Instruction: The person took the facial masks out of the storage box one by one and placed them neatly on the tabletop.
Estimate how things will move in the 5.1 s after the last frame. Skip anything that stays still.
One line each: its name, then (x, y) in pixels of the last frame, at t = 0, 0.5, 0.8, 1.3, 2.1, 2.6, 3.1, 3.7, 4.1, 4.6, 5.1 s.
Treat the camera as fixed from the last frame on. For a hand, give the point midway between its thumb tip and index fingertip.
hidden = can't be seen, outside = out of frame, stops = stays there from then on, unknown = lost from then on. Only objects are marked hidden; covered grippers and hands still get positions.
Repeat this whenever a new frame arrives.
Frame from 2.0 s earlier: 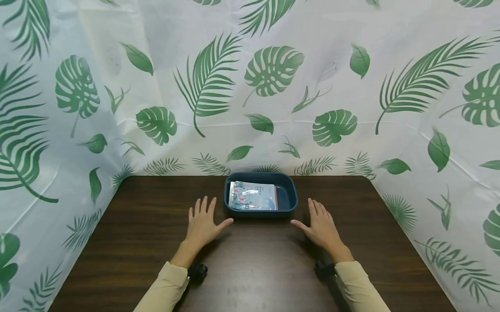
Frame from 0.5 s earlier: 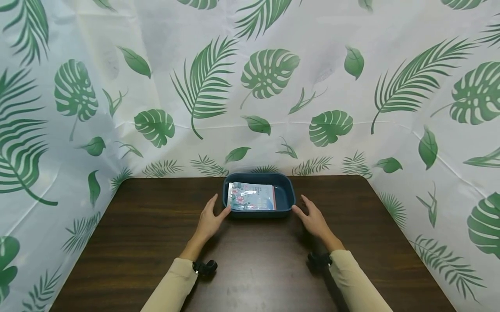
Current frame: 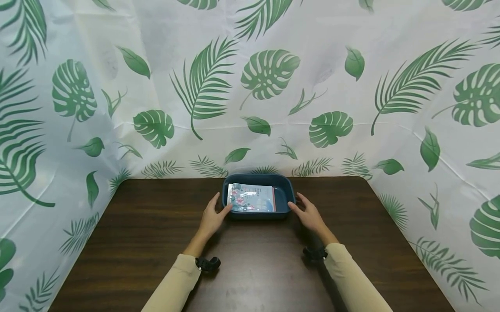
dark blue storage box: (259, 197) (258, 196) (258, 196) (257, 197) (238, 202) (221, 211) (213, 216) stops
blue floral facial mask packet: (250, 198) (250, 198) (250, 198) (248, 199) (231, 205) (214, 214) (207, 220) stops
left hand: (234, 198) (234, 195) (233, 195) (231, 196) (212, 202) (192, 214) (183, 219) stops
right hand: (301, 197) (300, 196) (299, 197) (296, 198) (282, 203) (266, 212) (258, 219) (256, 220) (256, 220) (257, 221) (259, 204)

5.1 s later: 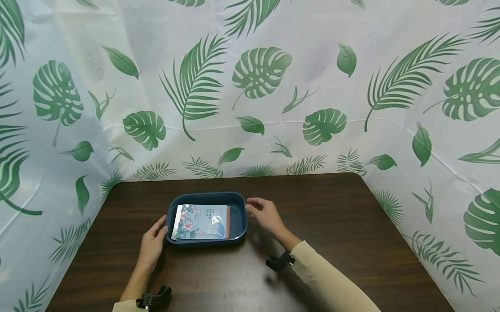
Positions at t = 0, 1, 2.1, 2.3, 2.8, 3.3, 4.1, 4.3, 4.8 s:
blue floral facial mask packet: (201, 222) (201, 222) (195, 223) (195, 222) (198, 217) (207, 210) (243, 183) (254, 180) (268, 181)
right hand: (254, 204) (230, 218) (222, 226) (221, 224) (223, 213) (232, 204) (269, 180) (279, 177) (292, 179)

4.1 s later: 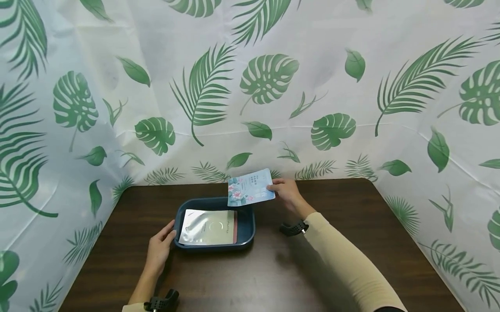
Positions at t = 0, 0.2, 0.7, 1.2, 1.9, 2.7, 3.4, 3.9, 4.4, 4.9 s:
blue floral facial mask packet: (251, 188) (261, 185) (275, 185) (278, 191) (279, 194) stops
right hand: (276, 185) (286, 182) (300, 184) (302, 188) (304, 193) (302, 191) (282, 187) (265, 192) (250, 201) (240, 214)

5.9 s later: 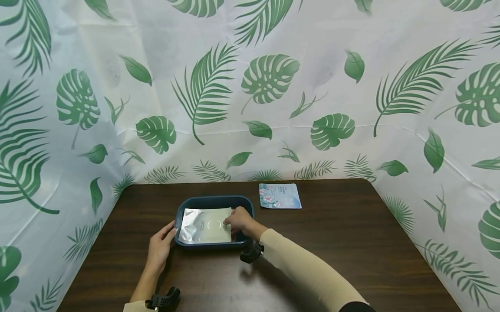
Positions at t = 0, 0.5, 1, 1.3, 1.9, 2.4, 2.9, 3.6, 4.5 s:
cream facial mask packet: (205, 225) (205, 223) (208, 219) (210, 217) (223, 208) (236, 194) (252, 184) (281, 179) (311, 187)
right hand: (235, 222) (234, 219) (236, 213) (238, 210) (250, 201) (263, 188) (279, 180) (309, 175) (337, 183)

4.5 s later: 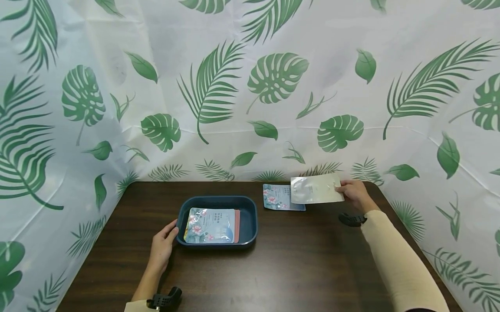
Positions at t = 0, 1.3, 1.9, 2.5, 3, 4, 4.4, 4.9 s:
cream facial mask packet: (316, 189) (326, 198) stops
right hand: (344, 186) (356, 197) (356, 200) (353, 190) (340, 183) (314, 182) (302, 185) (283, 189)

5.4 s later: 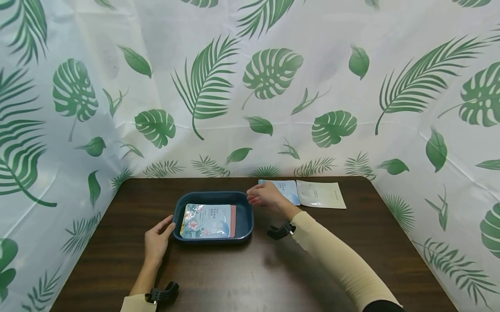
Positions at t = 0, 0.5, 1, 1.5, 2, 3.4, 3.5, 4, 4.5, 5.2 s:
blue floral facial mask packet: (206, 221) (206, 221) (206, 221) (205, 222) (203, 221) (209, 209) (210, 208) (227, 198) (251, 193) (272, 196)
right hand: (256, 192) (241, 204) (235, 217) (234, 220) (232, 217) (235, 204) (237, 203) (254, 194) (278, 190) (299, 194)

